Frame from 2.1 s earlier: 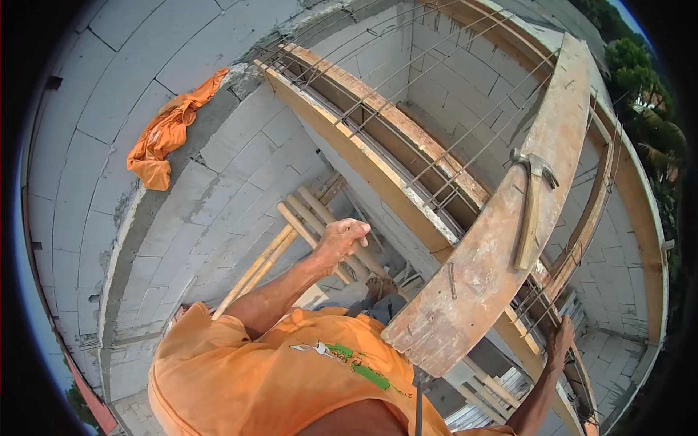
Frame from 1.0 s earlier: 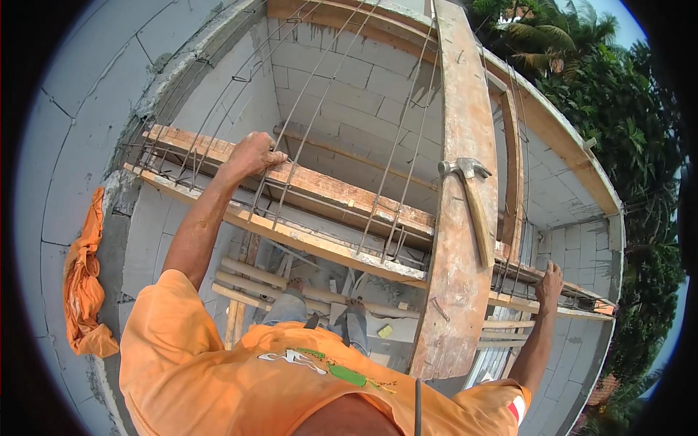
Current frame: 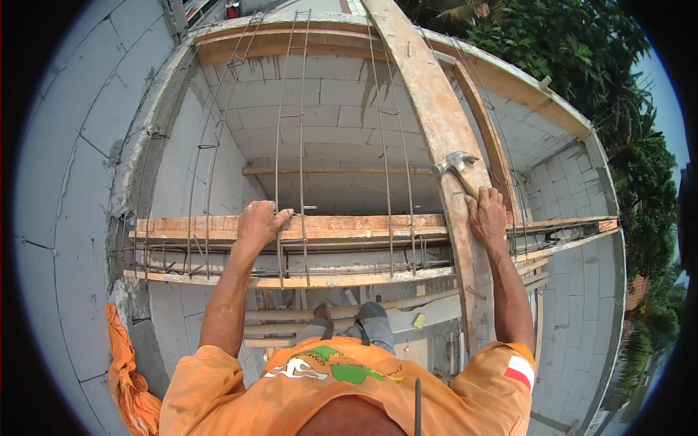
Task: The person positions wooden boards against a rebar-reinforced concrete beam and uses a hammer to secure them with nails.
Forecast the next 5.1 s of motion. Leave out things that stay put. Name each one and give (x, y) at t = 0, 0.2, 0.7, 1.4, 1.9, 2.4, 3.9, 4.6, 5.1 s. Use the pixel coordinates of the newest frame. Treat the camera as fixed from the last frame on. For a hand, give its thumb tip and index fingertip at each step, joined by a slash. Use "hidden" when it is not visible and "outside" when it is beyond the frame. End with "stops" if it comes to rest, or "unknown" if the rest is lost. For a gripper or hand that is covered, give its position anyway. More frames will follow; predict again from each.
left hand: (293, 213)/(271, 223) (292, 212)/(270, 222) (287, 212)/(266, 222) (278, 209)/(262, 220) (279, 208)/(263, 219) (282, 208)/(268, 218) (285, 209)/(267, 221) (280, 210)/(264, 222) (276, 205)/(260, 211)
right hand: (469, 198)/(481, 194) (468, 198)/(481, 195) (467, 198)/(479, 196) (464, 199)/(475, 196) (464, 199)/(476, 195) (472, 198)/(483, 192) (469, 189)/(485, 189) (457, 203)/(477, 201) (424, 218)/(436, 211)

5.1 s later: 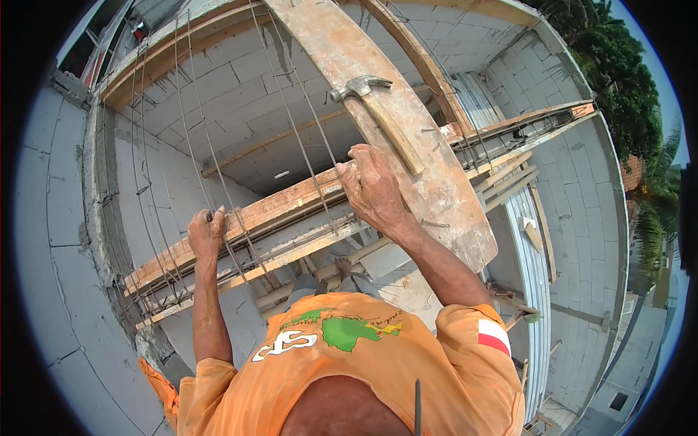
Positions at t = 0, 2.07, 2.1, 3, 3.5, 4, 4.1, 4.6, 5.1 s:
claw hammer with wooden handle: (384, 120) (384, 120) (384, 120) (384, 120) (384, 120) (384, 120) (371, 113) (372, 112) (398, 87)
left hand: (218, 209)/(210, 220) (358, 307)/(357, 298) (360, 306)/(359, 297) (364, 303)/(361, 299) (320, 284)/(320, 264) (219, 232)/(198, 224) (222, 234)/(203, 227) stops
right hand: (342, 170)/(353, 158) (381, 316)/(384, 316) (381, 315)/(383, 315) (376, 309)/(382, 309) (436, 229)/(438, 211) (382, 141)/(395, 116) (378, 137)/(389, 112) (385, 130)/(391, 117) (407, 107)/(414, 98)

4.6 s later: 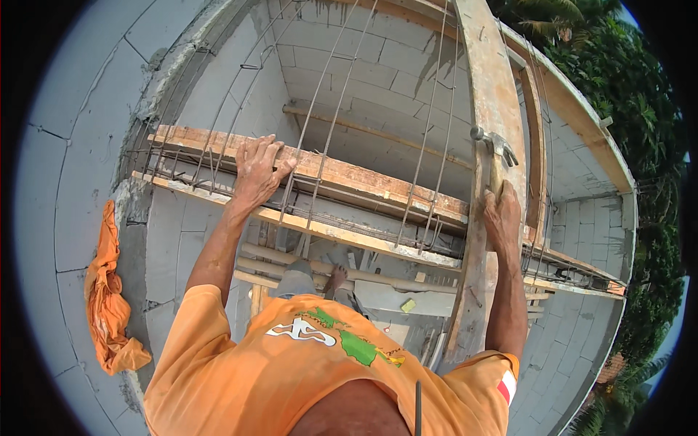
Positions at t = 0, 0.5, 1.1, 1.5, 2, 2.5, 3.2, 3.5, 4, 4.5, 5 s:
claw hammer with wooden handle: (497, 172) (524, 168) (504, 68) (501, 75) stops
left hand: (293, 164)/(278, 144) (293, 165)/(278, 146) (306, 163)/(285, 151) (312, 166)/(288, 158) (230, 126)/(218, 128) (231, 139)/(221, 142) (227, 132)/(217, 141) (217, 129)/(208, 139) (219, 127)/(211, 136) (225, 143)/(222, 137) (220, 155)/(218, 151)
right hand: (489, 194)/(499, 187) (516, 189)/(523, 186) (501, 79)/(508, 84) (453, 131)/(467, 124) (410, 177)/(440, 166) (420, 182)/(434, 182) (422, 177)/(436, 184) (429, 176)/(433, 182) (426, 174)/(432, 182) (406, 192)/(420, 192) (406, 200)/(415, 205)

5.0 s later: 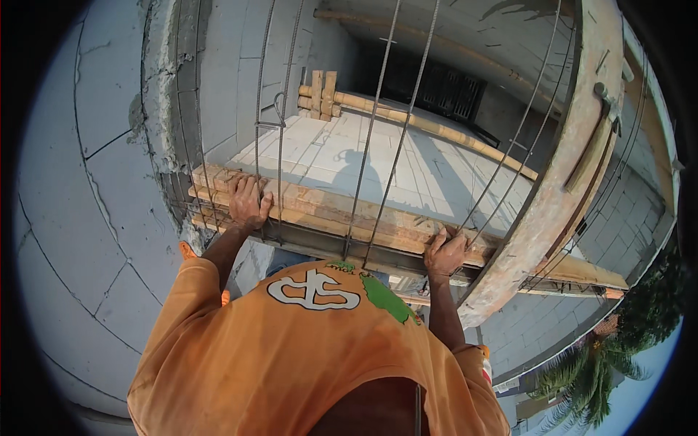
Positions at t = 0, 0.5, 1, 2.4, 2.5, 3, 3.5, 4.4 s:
left hand: (270, 195)/(264, 180) (265, 194)/(261, 179) (267, 193)/(263, 179) (267, 198)/(263, 182) (266, 199)/(262, 184) (263, 197)/(261, 180) (262, 195)/(259, 179) (255, 195)/(242, 182)
right hand: (445, 229)/(452, 231) (439, 232)/(453, 228) (441, 231)/(454, 226) (574, 204)/(565, 207) (575, 203)/(568, 206) (578, 204)/(568, 204) (570, 203)/(568, 204) (567, 197)/(557, 203)

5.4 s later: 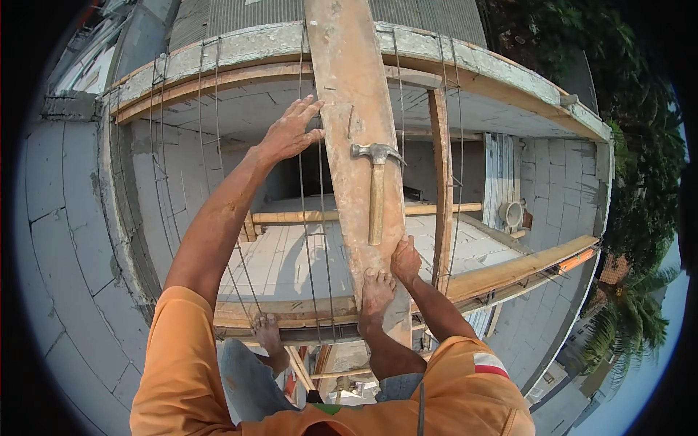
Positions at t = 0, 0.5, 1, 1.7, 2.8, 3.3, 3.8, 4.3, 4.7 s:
claw hammer with wooden handle: (377, 187) (377, 187) (382, 182) (485, 64) (470, 64) stops
left hand: (322, 133)/(318, 103) (345, 88)/(340, 52) (352, 80)/(329, 38) (349, 87)/(330, 41) (349, 94)/(328, 49) (352, 96)/(330, 51) (352, 96)/(329, 53) (346, 79)/(337, 32) (342, 77)/(334, 32)
right hand: (402, 237)/(404, 244) (392, 228)/(407, 219) (375, 215)/(387, 207) (473, 72)/(484, 76) (460, 76)/(474, 75) (461, 78)/(475, 78) stops

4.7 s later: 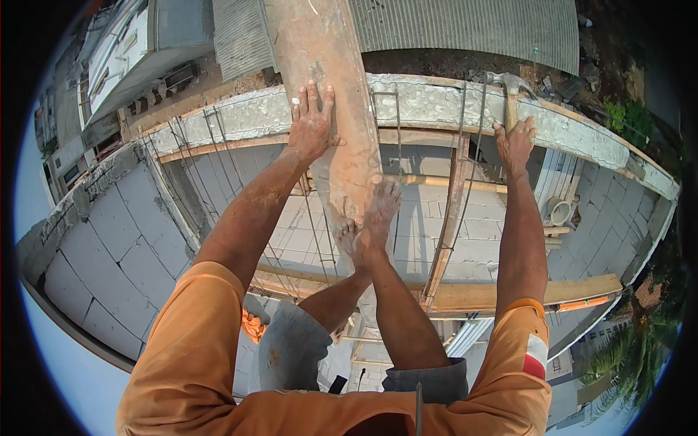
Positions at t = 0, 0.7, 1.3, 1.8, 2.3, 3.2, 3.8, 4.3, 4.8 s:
claw hammer with wooden handle: (511, 108) (506, 112) (498, 112) (497, 104) (507, 103) (370, 273) (374, 273) (365, 263) (368, 266)
left hand: (343, 145)/(329, 88) (330, 117)/(340, 58) (321, 117)/(341, 56) (339, 110)/(353, 52) (423, 120)/(441, 63) (422, 106)/(445, 54) (421, 105)/(440, 58) (419, 100)/(436, 57) (423, 104)/(443, 59)
right hand: (497, 125)/(517, 125) (493, 128)/(513, 129) (488, 127)/(506, 128) (488, 122)/(506, 121) (493, 119)/(513, 117) (362, 180)/(377, 177) (378, 216)/(405, 226) (368, 217)/(383, 232) (375, 221)/(384, 227)

